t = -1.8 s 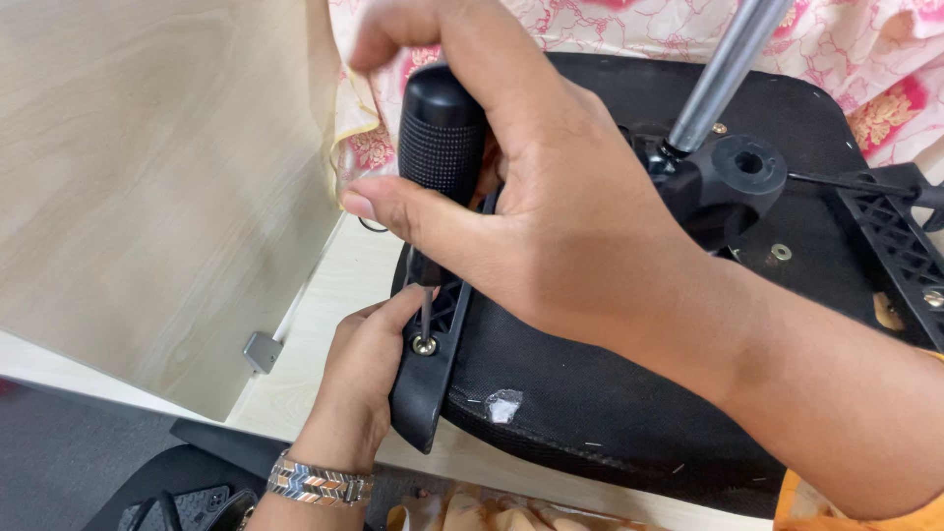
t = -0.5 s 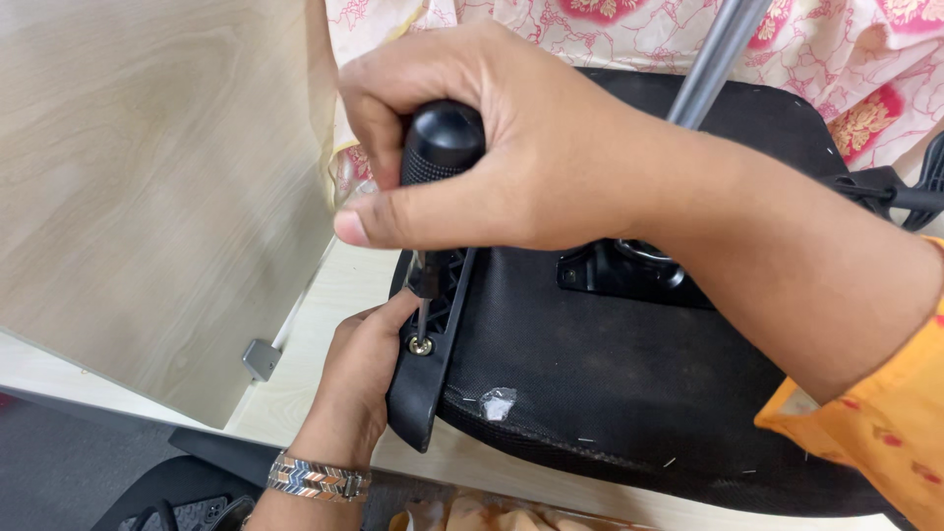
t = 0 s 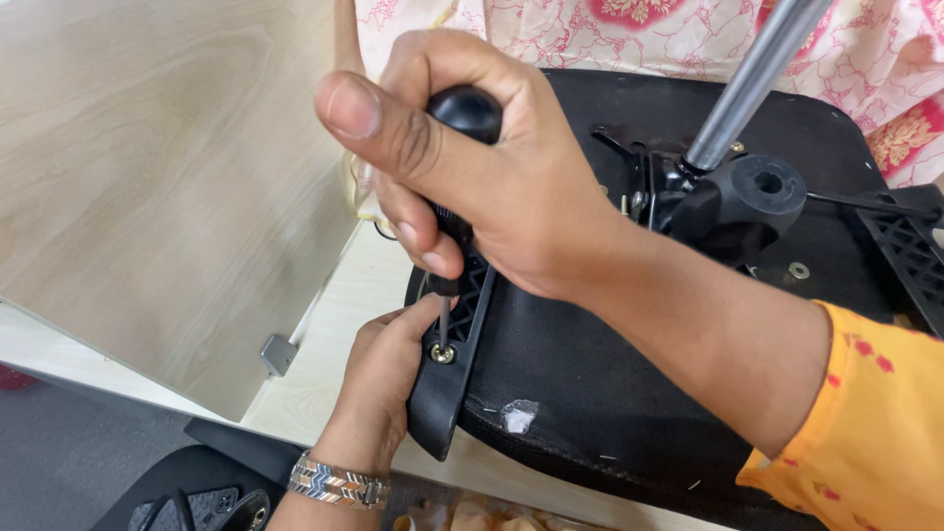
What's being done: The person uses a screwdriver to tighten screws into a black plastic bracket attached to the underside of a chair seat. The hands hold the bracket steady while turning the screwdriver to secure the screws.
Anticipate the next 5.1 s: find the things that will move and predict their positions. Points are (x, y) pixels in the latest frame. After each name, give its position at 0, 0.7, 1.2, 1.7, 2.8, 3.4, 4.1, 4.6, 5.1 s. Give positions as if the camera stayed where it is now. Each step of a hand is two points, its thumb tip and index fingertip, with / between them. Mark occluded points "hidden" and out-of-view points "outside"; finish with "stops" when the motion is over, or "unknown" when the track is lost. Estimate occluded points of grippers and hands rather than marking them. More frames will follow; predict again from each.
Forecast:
black-handled screwdriver: (453, 229) (493, 226) (438, 244) (478, 230) (494, 233) (482, 222) (490, 222) (496, 237) (454, 226)
right hand: (330, 93)/(419, 179) (424, 71)/(470, 138) (426, 160)/(334, 172) (399, 117)/(452, 163) (464, 43)/(487, 120) (468, 144)/(419, 117) (422, 84)/(455, 169) (471, 102)/(478, 156) (409, 179)/(405, 131)

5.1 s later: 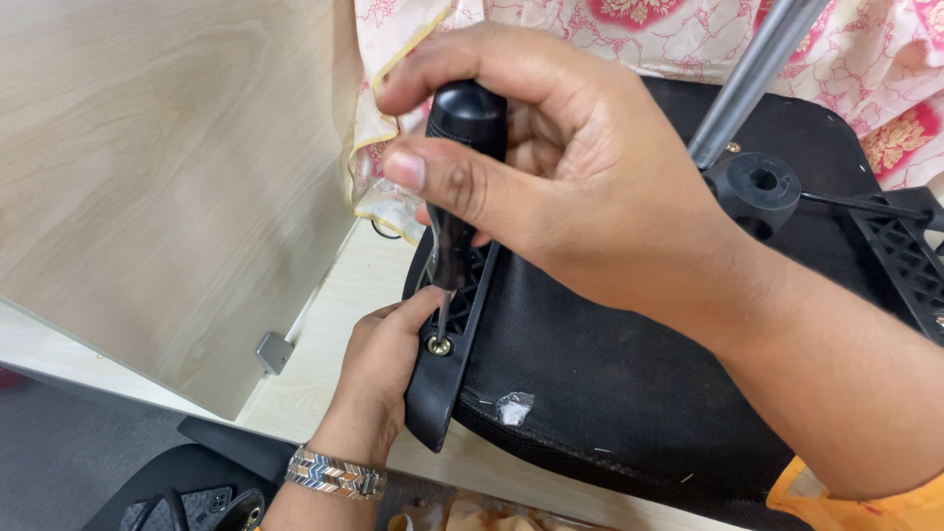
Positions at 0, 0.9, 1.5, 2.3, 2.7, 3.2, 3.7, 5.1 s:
black-handled screwdriver: (454, 214) (507, 223) (463, 215) (460, 223) (498, 210) (480, 210) (496, 219) (465, 213)
right hand: (410, 166)/(407, 119) (496, 63)/(522, 114) (413, 167)/(385, 114) (380, 69)/(428, 155) (471, 65)/(495, 101) (452, 170)/(455, 146) (454, 158)/(491, 117) (461, 239)/(425, 130)

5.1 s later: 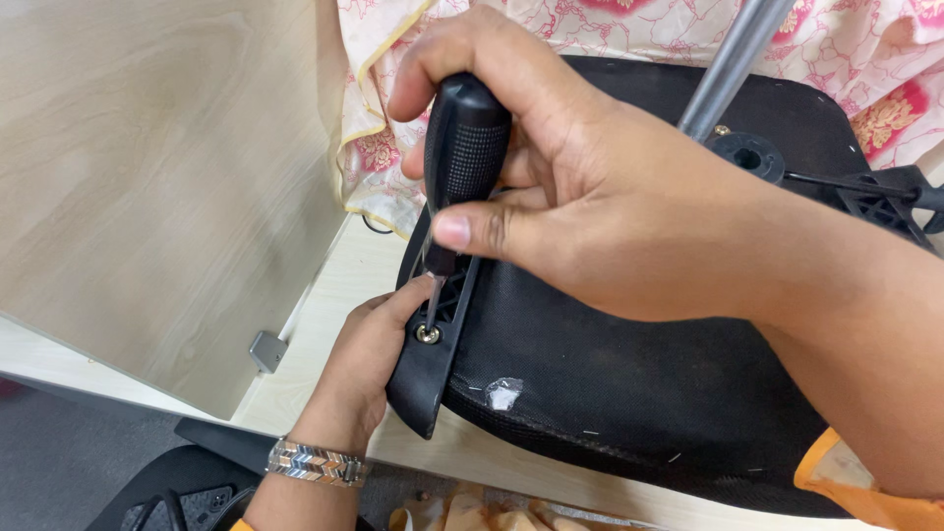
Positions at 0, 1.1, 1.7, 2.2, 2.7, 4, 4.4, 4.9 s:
black-handled screwdriver: (451, 202) (483, 208) (474, 209) (467, 223) (468, 237) (484, 205) (503, 207) (589, 222)
left hand: (427, 277)/(446, 304) (435, 289)/(437, 292) (436, 285)/(453, 296) (430, 288)/(441, 293) (431, 290)/(446, 298) (431, 286)/(442, 302) (432, 289)/(442, 298) (440, 320)/(421, 289)
right hand: (448, 229)/(408, 118) (448, 226)/(475, 110) (479, 235)/(428, 83) (475, 248)/(430, 129) (474, 289)/(420, 184) (492, 197)/(458, 84) (512, 191)/(524, 103) (644, 154)/(650, 125)

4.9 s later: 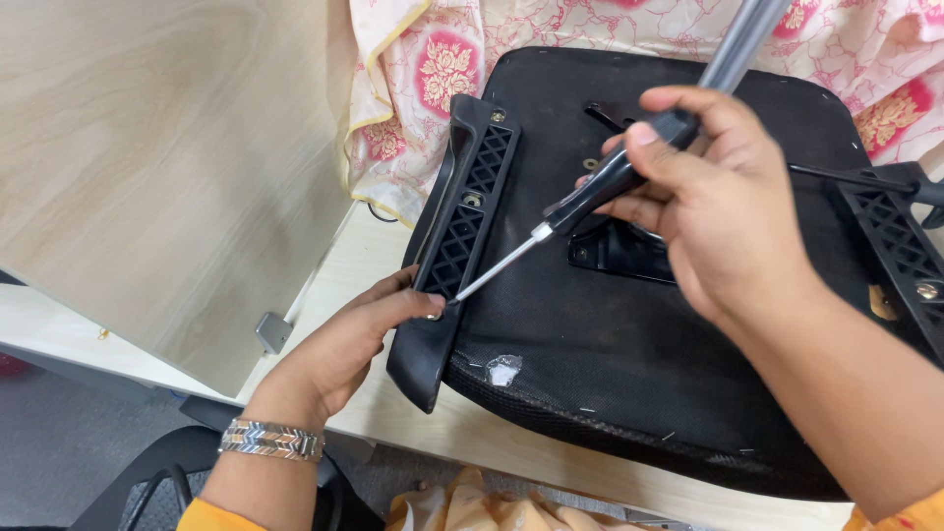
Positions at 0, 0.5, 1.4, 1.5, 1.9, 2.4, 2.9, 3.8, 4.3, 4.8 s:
black-handled screwdriver: (587, 198) (694, 156) (714, 142) (734, 129) (844, 141) (865, 127) (733, 85) (678, 70) (637, 27) (550, 57)
brass screw: hidden (619, 175) (619, 175) (619, 175) (619, 175) (612, 167) (476, 175) (476, 193) (475, 198) (474, 203)
left hand: (439, 299)/(420, 272) (461, 326)/(410, 313) (453, 203)/(448, 197) (452, 211)/(449, 200) (567, 170)/(574, 160) (610, 175)/(604, 170) (471, 159)/(465, 157) (474, 181)/(471, 180) (480, 200)/(478, 191) (464, 202)/(460, 186)
right hand: (642, 127)/(648, 98) (778, 90)/(798, 54) (801, 67)/(825, 22) (825, 55)/(856, 9) outside outside (801, 27)/outside (732, 9)/outside outside (551, 9)/outside

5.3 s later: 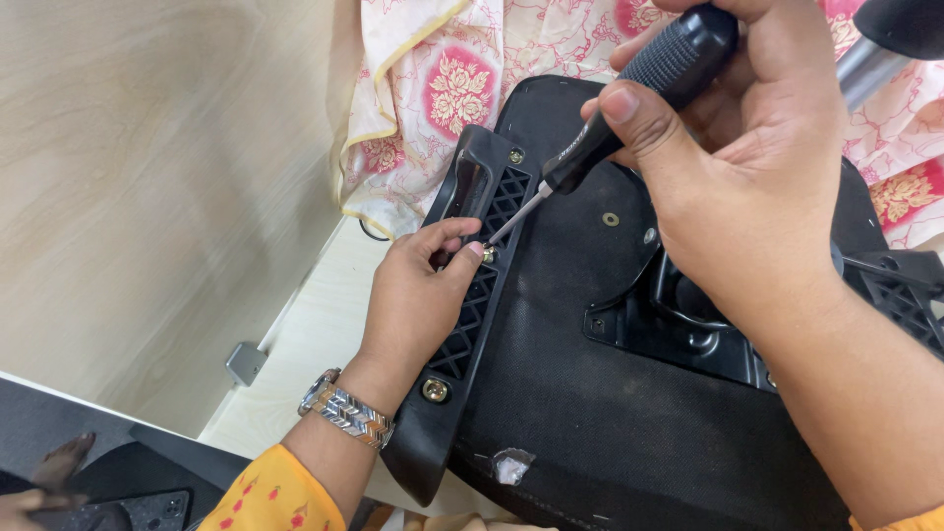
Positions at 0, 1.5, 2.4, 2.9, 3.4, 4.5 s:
black-handled screwdriver: (605, 133) (593, 171) (598, 146) (590, 139) (592, 144) (611, 151)
right hand: (604, 91)/(667, 11) (593, 151)/outside (623, 128)/outside (626, 129)/outside (620, 115)/outside (629, 162)/(673, 14)

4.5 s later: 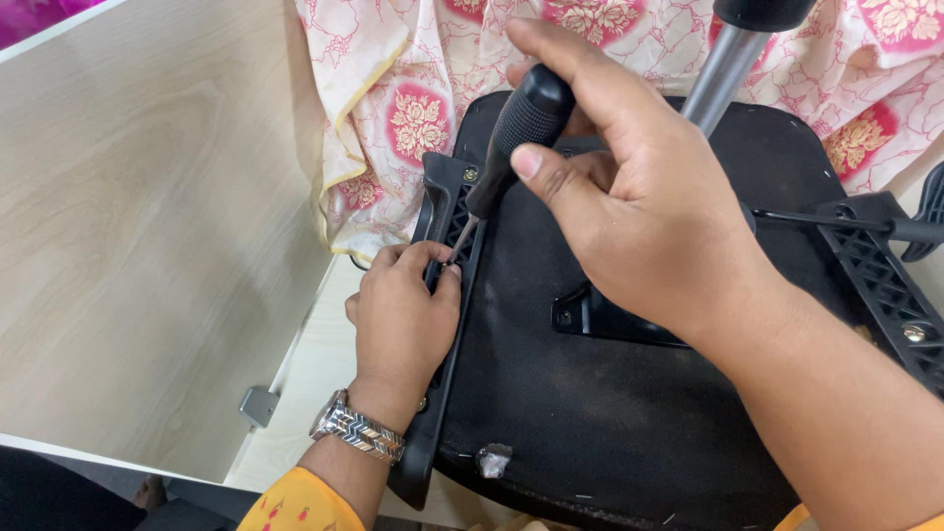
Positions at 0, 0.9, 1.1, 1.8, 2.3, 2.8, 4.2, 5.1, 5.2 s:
right hand: (518, 169)/(522, 43) (509, 148)/(512, 45) (511, 142)/(506, 33) (487, 155)/(501, 67) (504, 150)/(519, 61) (499, 171)/(506, 54) (509, 175)/(508, 48) (511, 168)/(523, 64) (501, 160)/(530, 65)

